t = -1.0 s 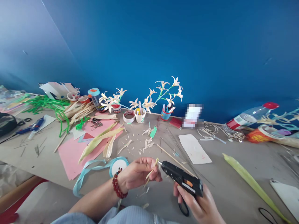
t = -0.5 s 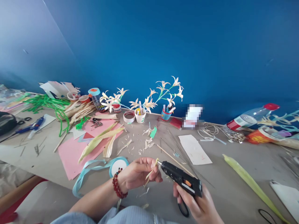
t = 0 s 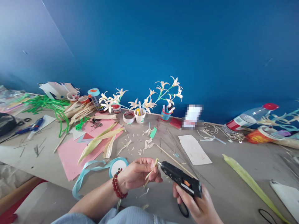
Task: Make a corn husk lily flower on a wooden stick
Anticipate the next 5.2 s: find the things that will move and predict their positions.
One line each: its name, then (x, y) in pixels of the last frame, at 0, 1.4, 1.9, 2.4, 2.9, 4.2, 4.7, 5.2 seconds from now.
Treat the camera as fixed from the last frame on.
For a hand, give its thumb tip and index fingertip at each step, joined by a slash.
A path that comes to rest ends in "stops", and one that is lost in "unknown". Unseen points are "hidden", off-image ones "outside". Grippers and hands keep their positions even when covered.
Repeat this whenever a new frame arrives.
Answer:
black hot glue gun: (182, 180) (206, 176) (209, 180) stops
corn husk flower in progress: (152, 170) (152, 172) (158, 191) (161, 192) (164, 187) (163, 180) (158, 177) (156, 179)
left hand: (155, 166)/(154, 172) (154, 170)/(150, 177) (161, 187)/(160, 195) (164, 190)/(164, 196) (166, 188)/(163, 188) (164, 180)/(163, 187) (156, 179)/(157, 182) (153, 180)/(155, 183)
right hand: (178, 184)/(177, 198) (211, 183)/(212, 178) (172, 184)/(166, 179) (171, 189)/(168, 185) (173, 186)/(170, 183) (169, 179)/(167, 177) (163, 178)/(161, 177) (160, 180)/(158, 179)

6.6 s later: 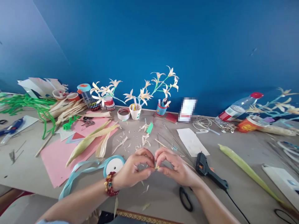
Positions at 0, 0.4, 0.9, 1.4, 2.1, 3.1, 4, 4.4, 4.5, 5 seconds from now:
corn husk flower in progress: (156, 169) (156, 169) (156, 170) (157, 170) (157, 171) (157, 172) (163, 168) (162, 165) stops
left hand: (154, 170)/(154, 173) (155, 170)/(155, 172) (155, 171)/(156, 173) (157, 172)/(156, 174) (156, 172)/(156, 174) (158, 174)/(158, 175) (162, 170)/(162, 173) (163, 164)/(162, 168) stops
right hand: (159, 169)/(159, 168) (160, 168)/(159, 169) (160, 169)/(160, 169) (160, 169)/(160, 170) (160, 170)/(160, 170) (162, 170)/(161, 171) (167, 168)/(166, 168) (166, 162)/(165, 163) stops

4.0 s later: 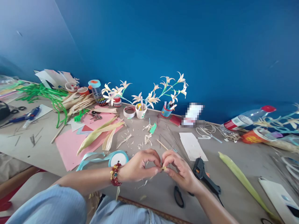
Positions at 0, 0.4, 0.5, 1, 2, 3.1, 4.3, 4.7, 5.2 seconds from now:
corn husk flower in progress: (162, 169) (162, 166) (162, 166) (161, 167) (163, 166) (163, 167) (138, 154) (110, 140) (135, 152)
left hand: (162, 170)/(161, 173) (163, 166)/(161, 169) (163, 166)/(161, 169) (162, 166)/(162, 170) (164, 166)/(162, 170) (164, 167)/(162, 170) (139, 150)/(139, 155) (109, 137)/(109, 139) (136, 148)/(136, 151)
right hand: (166, 169)/(165, 169) (166, 164)/(165, 165) (166, 164)/(165, 165) (166, 165)/(165, 165) (167, 164)/(166, 165) (168, 166)/(166, 164) (175, 150)/(177, 156) (186, 143)/(192, 154) (186, 175)/(191, 186)

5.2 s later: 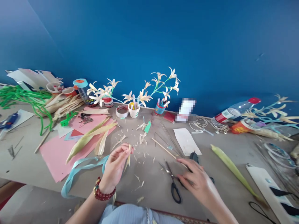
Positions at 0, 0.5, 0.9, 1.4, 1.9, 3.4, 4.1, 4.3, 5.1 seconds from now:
black hot glue gun: (197, 163) (200, 169) (198, 170) (216, 167) (198, 182) (171, 180) (172, 181) (172, 180) (196, 164)
corn husk flower in progress: (129, 155) (142, 163) (143, 163) (144, 163) (150, 163) (148, 171) (147, 172) (147, 171) (122, 162)
left hand: (130, 151)/(131, 154) (144, 156)/(144, 162) (145, 157)/(144, 163) (147, 157)/(145, 162) (152, 158)/(152, 164) (152, 163)/(152, 166) (152, 163)/(152, 167) (152, 163)/(153, 168) (124, 155)/(122, 162)
right hand: (182, 172)/(187, 182) (200, 174)/(200, 166) (202, 177)/(199, 168) (213, 171)/(207, 169) (183, 183)/(181, 187) (170, 178)/(169, 175) (170, 179)/(169, 177) (170, 179)/(169, 177) (200, 171)/(200, 165)

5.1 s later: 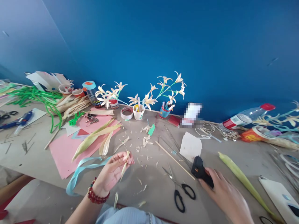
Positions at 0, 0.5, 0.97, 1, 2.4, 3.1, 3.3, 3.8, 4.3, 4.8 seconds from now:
corn husk flower in progress: (125, 164) (95, 151) (122, 159) (125, 161) (148, 168) (149, 172) stops
small corn husk petal: hidden hidden (147, 142) (147, 142) (158, 164) (160, 163) (161, 164) (158, 161) stops
left hand: (128, 157)/(125, 164) (94, 147)/(96, 149) (123, 152)/(123, 157) (126, 153)/(126, 158) (150, 163)/(150, 168) (153, 165)/(152, 170) stops
right hand: (205, 179)/(206, 172) (176, 165)/(171, 169) (151, 144)/(150, 145) (149, 143)/(148, 143) (160, 167)/(158, 161) (159, 165)/(158, 162) (158, 165)/(158, 165) (161, 162)/(159, 163) stops

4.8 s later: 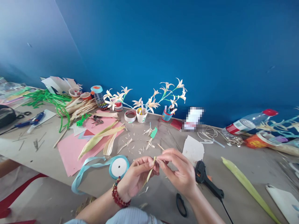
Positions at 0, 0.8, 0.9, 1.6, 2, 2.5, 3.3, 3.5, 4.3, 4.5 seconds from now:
corn husk flower in progress: (151, 169) (151, 169) (151, 169) (150, 171) (151, 171) (149, 176) (148, 175) (149, 177) (154, 167) (155, 167)
small corn husk petal: (159, 160) (160, 159) (160, 159) (158, 161) (158, 161) (158, 162) (158, 163) (160, 166) (159, 161) (160, 160)
left hand: (154, 163)/(154, 170) (153, 163)/(153, 169) (154, 163)/(153, 170) (154, 164)/(154, 171) (154, 165)/(154, 171) (153, 169)/(154, 175) (153, 169)/(151, 174) (155, 172)/(153, 177) (154, 165)/(155, 171) (154, 166)/(157, 169)
right hand: (161, 160)/(158, 161) (162, 160)/(159, 159) (162, 160)/(159, 160) (161, 160)/(161, 165) (159, 161)/(160, 163) (159, 163)/(157, 163) (158, 164)/(155, 162) (157, 166)/(155, 166) (163, 167)/(161, 161) (161, 167)/(161, 162)

